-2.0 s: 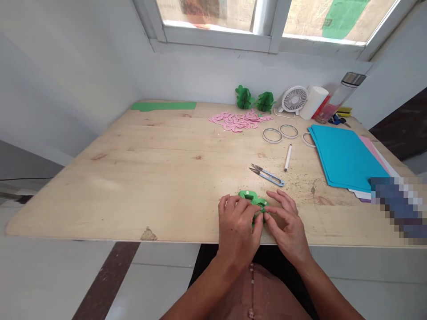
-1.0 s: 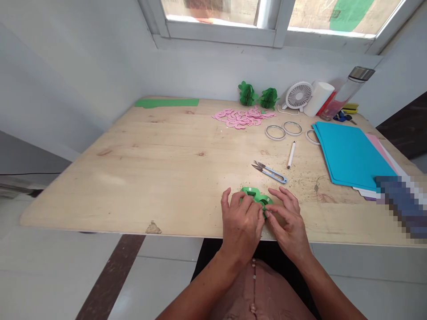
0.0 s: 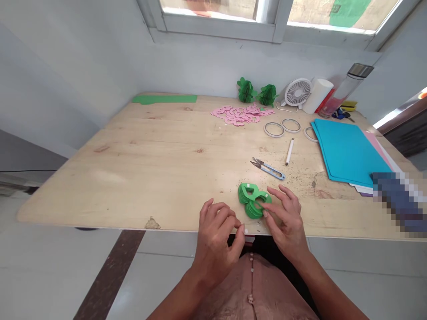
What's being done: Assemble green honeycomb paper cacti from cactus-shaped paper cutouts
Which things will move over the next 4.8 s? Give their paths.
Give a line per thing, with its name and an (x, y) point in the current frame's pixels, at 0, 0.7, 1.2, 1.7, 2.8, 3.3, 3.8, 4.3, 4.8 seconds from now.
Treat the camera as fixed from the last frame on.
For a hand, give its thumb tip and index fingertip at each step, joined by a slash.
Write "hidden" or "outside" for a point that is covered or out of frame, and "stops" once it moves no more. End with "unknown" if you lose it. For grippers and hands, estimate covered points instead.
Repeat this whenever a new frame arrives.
green layered paper cactus cutout stack: (254, 200) (254, 201) (254, 200) (255, 198) (254, 199) (253, 196) (253, 196) (253, 196) (255, 161)
left hand: (239, 223)/(242, 233) (245, 233)/(256, 219) (246, 236)/(257, 222) (251, 231)/(261, 211) (255, 222)/(261, 216) (258, 202)/(261, 204) (256, 201)/(261, 206) (254, 197)/(257, 202) (253, 158)/(255, 162)
right hand: (268, 213)/(260, 208) (267, 227)/(257, 217) (269, 227)/(256, 216) (273, 212)/(270, 197) (271, 209)/(266, 203) (266, 206)/(261, 206) (266, 207)/(261, 207) (265, 204)/(260, 204) (263, 161)/(259, 162)

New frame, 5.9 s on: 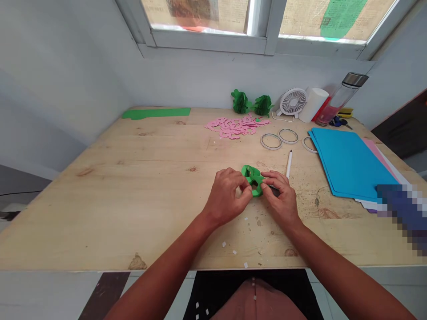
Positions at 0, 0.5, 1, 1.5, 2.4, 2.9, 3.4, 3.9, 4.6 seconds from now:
green layered paper cactus cutout stack: (253, 180) (254, 182) (256, 189) (258, 191) (261, 198) (261, 199) (260, 199) (259, 196) (252, 192)
left hand: (248, 188)/(247, 196) (243, 187)/(250, 186) (245, 181)/(245, 174) (251, 191)/(249, 180) (253, 186)/(256, 182) (254, 184)/(256, 185) (250, 183)/(256, 186) (243, 202)/(242, 210) (240, 189)/(245, 186)
right hand: (262, 185)/(259, 186) (264, 185)/(259, 185) (268, 183)/(264, 182) (267, 179)/(265, 180) (261, 187)/(259, 188) (260, 187)/(257, 186) (260, 187)/(257, 185) (261, 187)/(257, 185) (253, 198)/(247, 193)

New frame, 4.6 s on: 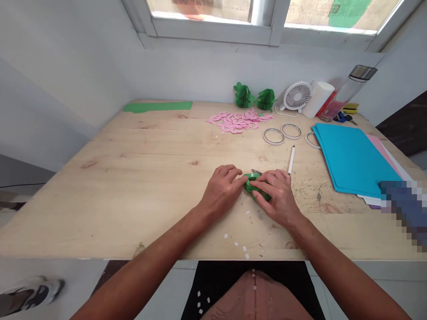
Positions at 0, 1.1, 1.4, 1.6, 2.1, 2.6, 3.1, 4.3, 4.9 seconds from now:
left hand: (242, 182)/(247, 180) (238, 194)/(250, 184) (250, 197)/(261, 190) (249, 200)/(262, 194) (250, 205)/(260, 196) (257, 203)/(266, 196) (259, 201)/(264, 197) (251, 192)/(252, 196) (249, 199)/(257, 193)
right hand: (255, 192)/(249, 187) (267, 196)/(263, 187) (272, 199)/(267, 192) (271, 206)/(266, 198) (266, 220)/(263, 200) (274, 187)/(270, 183) (274, 186)/(269, 185) (270, 184)/(267, 191) (269, 187)/(268, 183)

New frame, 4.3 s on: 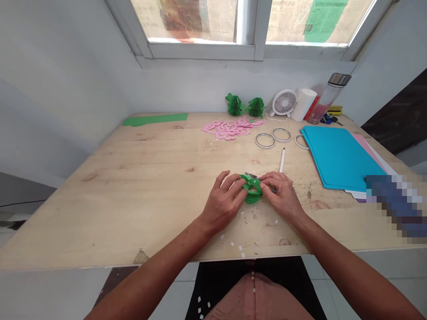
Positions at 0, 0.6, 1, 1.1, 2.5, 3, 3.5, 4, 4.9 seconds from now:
left hand: (242, 192)/(244, 196) (242, 199)/(249, 193) (242, 200)/(247, 199) (243, 200)/(247, 200) (249, 183)/(249, 189) (242, 183)/(244, 189) (229, 191)/(240, 185) (231, 190)/(240, 186) (235, 183)/(237, 184)
right hand: (261, 184)/(258, 191) (261, 187)/(259, 183) (263, 187)/(253, 190) (258, 186)/(252, 190) (254, 186)/(246, 188) (255, 186)/(247, 187) (253, 190)/(246, 190) (250, 186)/(245, 185) (242, 181)/(239, 182)

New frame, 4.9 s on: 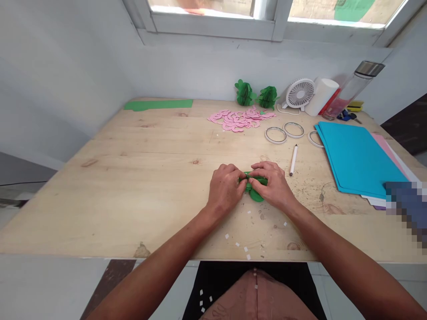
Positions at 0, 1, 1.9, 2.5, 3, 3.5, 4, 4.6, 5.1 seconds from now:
left hand: (243, 180)/(245, 181) (244, 179)/(247, 182) (245, 180)/(247, 182) (244, 180)/(247, 182) (243, 180)/(247, 182) (244, 179)/(247, 183) (240, 178)/(243, 180) (218, 189)/(225, 189) (236, 195)/(253, 188)
right hand: (251, 179)/(247, 179) (252, 179)/(247, 181) (252, 179)/(246, 181) (252, 180)/(246, 182) (252, 179)/(246, 181) (252, 180)/(246, 182) (254, 179)/(249, 180) (259, 197)/(255, 186) (264, 207)/(259, 193)

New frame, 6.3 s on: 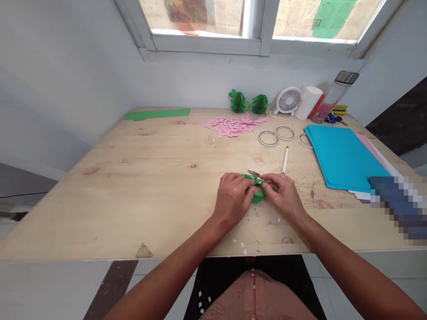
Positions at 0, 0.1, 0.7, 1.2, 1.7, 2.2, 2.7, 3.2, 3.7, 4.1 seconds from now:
left hand: (253, 188)/(255, 188) (255, 187)/(256, 188) (257, 186)/(258, 191) (257, 186)/(258, 192) (254, 184)/(256, 190) (256, 187)/(259, 191) (251, 184)/(254, 188) (218, 193)/(224, 193) (240, 181)/(241, 181) (239, 180)/(241, 181)
right hand: (263, 184)/(259, 181) (263, 185)/(259, 185) (264, 189)/(258, 189) (262, 190)/(256, 190) (262, 189)/(256, 190) (262, 189)/(256, 189) (262, 190)/(256, 189) (262, 194)/(255, 193) (249, 182)/(245, 182) (247, 180)/(241, 181)

